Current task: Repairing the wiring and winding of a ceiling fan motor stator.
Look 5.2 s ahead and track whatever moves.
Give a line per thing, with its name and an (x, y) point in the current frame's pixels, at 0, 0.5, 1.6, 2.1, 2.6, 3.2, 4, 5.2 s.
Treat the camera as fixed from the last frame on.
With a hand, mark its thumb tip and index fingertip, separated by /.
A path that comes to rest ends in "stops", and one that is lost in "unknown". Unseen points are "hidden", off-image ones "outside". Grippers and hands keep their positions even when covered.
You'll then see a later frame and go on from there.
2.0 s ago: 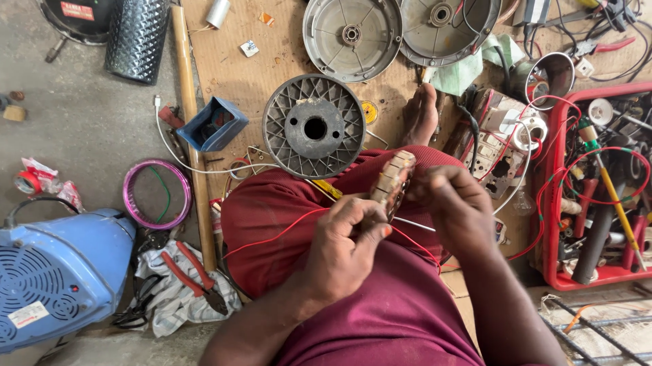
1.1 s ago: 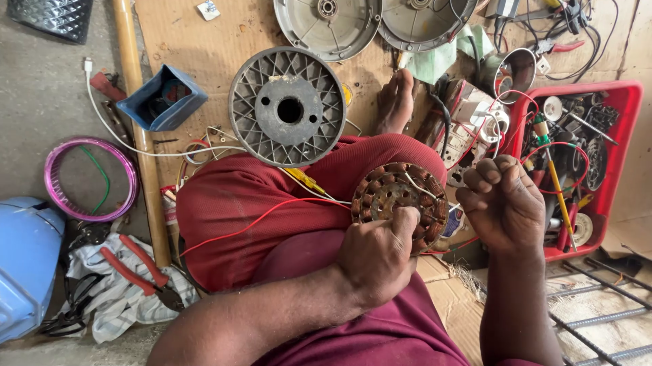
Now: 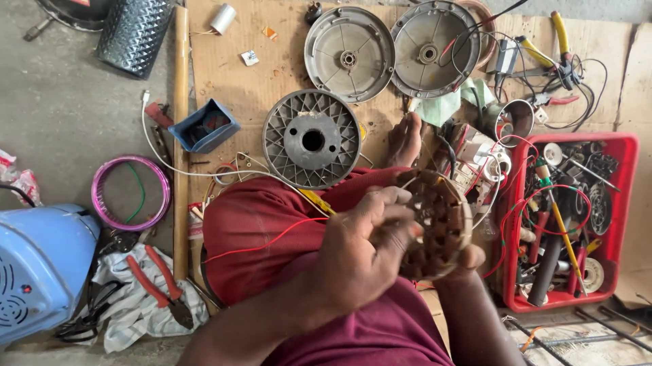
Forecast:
round copper-wound fan stator: (428, 225) (408, 231) (388, 232) (404, 232) (410, 215) (397, 213) (393, 207) (393, 206)
left hand: (413, 223)/(408, 202) (390, 205)/(394, 193) (376, 203)/(374, 199) (317, 160)/(310, 172) (427, 245)/(406, 201) (386, 238)/(390, 210) (376, 227)/(376, 195) (380, 228)/(381, 199)
right hand: (473, 259)/(422, 183) (469, 237)/(408, 192) (432, 236)/(373, 212) (467, 225)/(380, 194) (396, 266)/(438, 169) (416, 213)/(416, 169) (452, 231)/(443, 219) (405, 214)/(405, 207)

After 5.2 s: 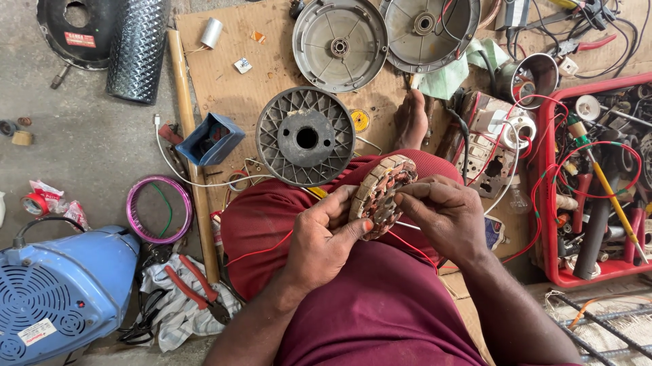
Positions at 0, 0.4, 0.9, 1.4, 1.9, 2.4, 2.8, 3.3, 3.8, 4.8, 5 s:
left hand: (371, 220)/(370, 190) (370, 221)/(371, 190) (371, 221)/(373, 192) (373, 221)/(375, 193) (371, 221)/(373, 194) (372, 220)/(374, 194) (371, 219)/(374, 192) (372, 221)/(373, 192) (371, 222)/(374, 193) (380, 230)/(382, 200) (385, 237)/(386, 207)
right hand: (402, 201)/(401, 193) (401, 201)/(401, 195) (394, 204)/(393, 192) (415, 223)/(414, 179) (427, 220)/(421, 191) (435, 209)/(426, 204) (425, 208)/(423, 207) (422, 204)/(420, 204) (420, 204)/(419, 203) (407, 204)/(415, 209) (408, 214)/(411, 214)

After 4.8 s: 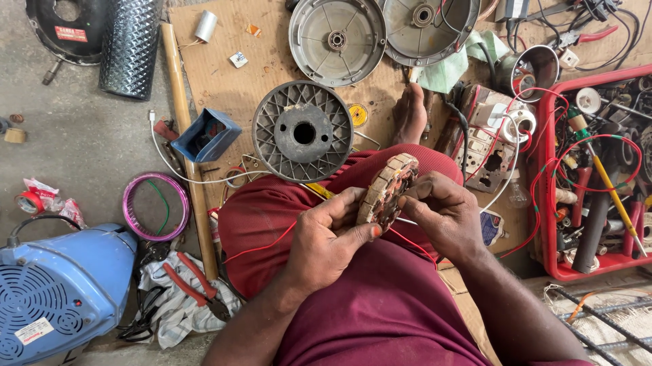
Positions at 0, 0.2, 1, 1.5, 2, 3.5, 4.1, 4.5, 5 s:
round copper-wound fan stator: (388, 194) (392, 198) (401, 218) (398, 213) (392, 211) (388, 200) (390, 202) (356, 218) (309, 158)
left hand: (379, 229)/(381, 199) (384, 236)/(384, 206) (378, 216)/(381, 197) (379, 207)/(383, 203) (355, 188)/(353, 192) (315, 192)/(322, 189) (293, 203)/(295, 201) (316, 221)/(351, 201) (290, 164)/(290, 147)
right hand: (405, 202)/(413, 207) (407, 212)/(409, 212) (437, 225)/(424, 215) (421, 230)/(413, 220) (407, 233)/(404, 224) (369, 250)/(402, 147) (374, 251)/(410, 148) (372, 282)/(393, 143) (368, 144)/(364, 126)

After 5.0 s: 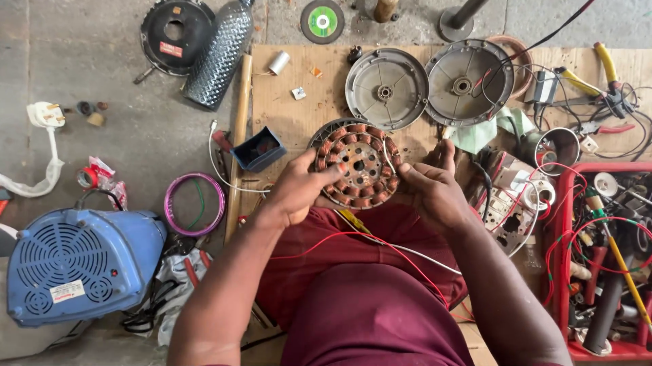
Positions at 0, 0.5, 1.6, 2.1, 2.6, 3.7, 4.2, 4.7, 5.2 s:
round copper-wound fan stator: (359, 165) (350, 159) (352, 149) stops
left hand: (343, 165)/(343, 154) (338, 159)/(320, 150) (307, 152)/(311, 144) (354, 176)/(351, 166) (343, 155)/(346, 149) (374, 226)/(374, 224) (345, 161)/(338, 152) (364, 143)/(358, 133) (348, 143)/(344, 126)
right hand: (410, 165)/(407, 150) (389, 167)/(379, 173) (408, 177)/(398, 169) (562, 241)/(554, 241) (495, 188)/(488, 184) (388, 241)/(383, 235) (475, 154)/(475, 151) (426, 145)/(426, 139) (366, 142)/(375, 134)

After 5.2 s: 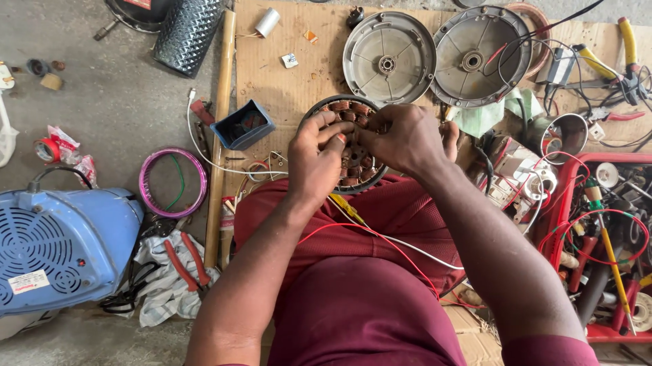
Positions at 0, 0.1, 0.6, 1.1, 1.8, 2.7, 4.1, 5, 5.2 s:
left hand: (340, 135)/(337, 116) (342, 139)/(338, 117) (374, 146)/(368, 124) (385, 147)/(378, 132) (385, 144)/(381, 128) (387, 146)/(377, 125) (371, 152)/(368, 121) (372, 153)/(374, 130) (371, 153)/(373, 129)
right hand: (361, 136)/(371, 127) (368, 135)/(371, 126) (379, 144)/(386, 141) (414, 134)/(406, 122) (407, 135)/(409, 123) (406, 137)/(406, 125) (392, 148)/(398, 129) (383, 151)/(393, 135) (384, 151)/(392, 134)

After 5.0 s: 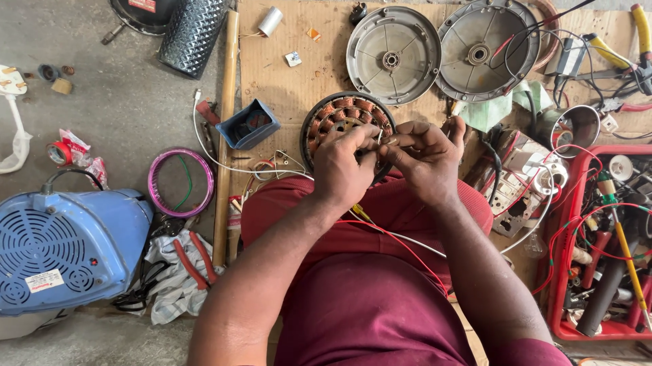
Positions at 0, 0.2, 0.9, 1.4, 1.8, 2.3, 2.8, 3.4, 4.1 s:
left hand: (375, 152)/(376, 129) (374, 152)/(376, 128) (372, 153)/(370, 126) (370, 155)/(373, 136) (371, 156)/(370, 151) (375, 155)/(371, 149) (374, 155)/(371, 150) (376, 153)/(370, 143) (383, 139)/(379, 137)
right hand: (386, 150)/(396, 133) (387, 150)/(395, 133) (384, 153)/(394, 134) (382, 155)/(395, 129) (399, 146)/(401, 126) (387, 149)/(394, 126) (388, 142)/(394, 126) (385, 145)/(393, 133) (382, 150)/(394, 132)

